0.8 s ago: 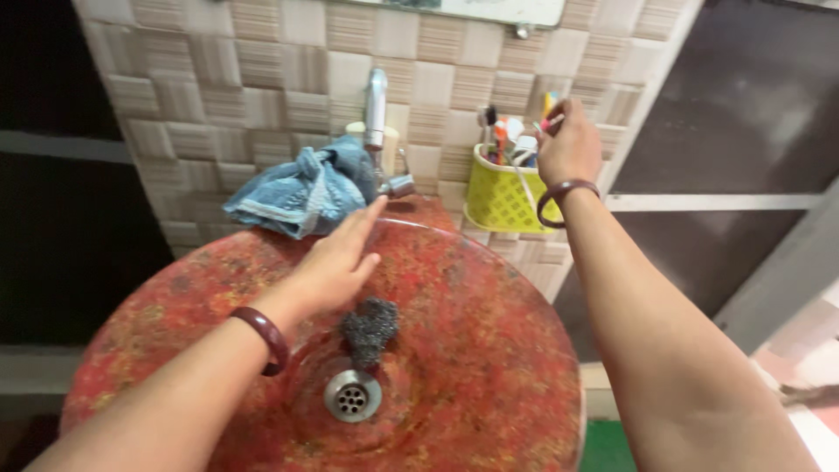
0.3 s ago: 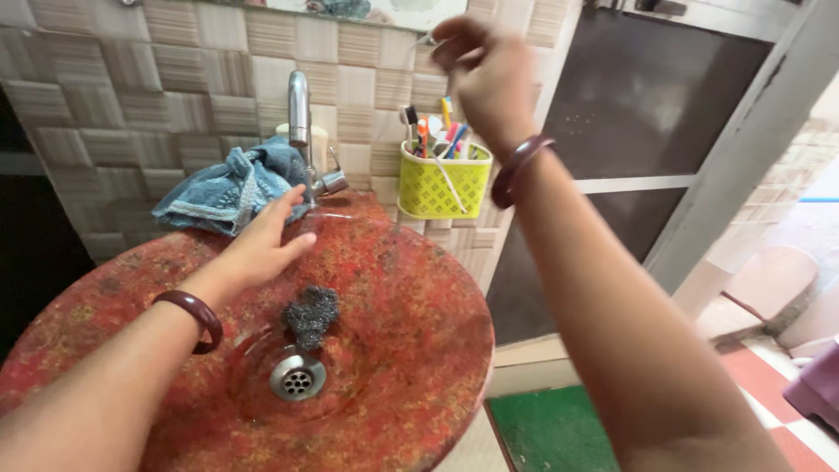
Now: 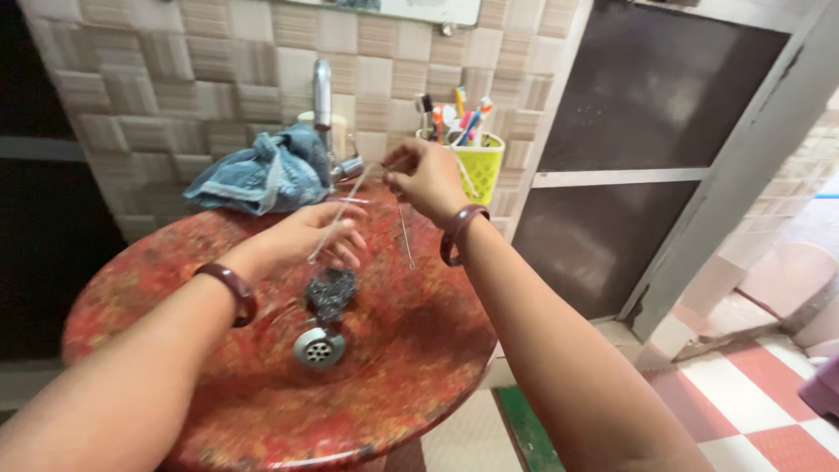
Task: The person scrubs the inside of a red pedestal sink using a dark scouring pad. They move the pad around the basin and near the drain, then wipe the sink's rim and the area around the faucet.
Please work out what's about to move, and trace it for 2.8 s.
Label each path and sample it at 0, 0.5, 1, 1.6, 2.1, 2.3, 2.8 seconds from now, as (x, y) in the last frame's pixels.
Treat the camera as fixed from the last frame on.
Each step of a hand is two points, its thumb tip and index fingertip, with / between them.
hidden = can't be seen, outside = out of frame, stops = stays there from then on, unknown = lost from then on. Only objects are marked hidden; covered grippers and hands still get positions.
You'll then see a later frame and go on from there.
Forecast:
U-shaped metal tongue cleaner: (376, 177) (393, 240) (427, 295) (381, 347) (373, 353) (371, 340) (368, 320)
left hand: (349, 221)/(364, 216) (342, 267)/(351, 271) (291, 307)/(294, 303) (305, 297)/(314, 308) (315, 282)/(320, 278) (287, 321)/(300, 313) (301, 311)/(305, 298)
right hand: (390, 177)/(386, 165) (395, 239)/(397, 216) (369, 289)/(365, 292) (339, 332)/(341, 332) (337, 326)/(334, 316) (339, 323)/(343, 317) (342, 305)/(342, 305)

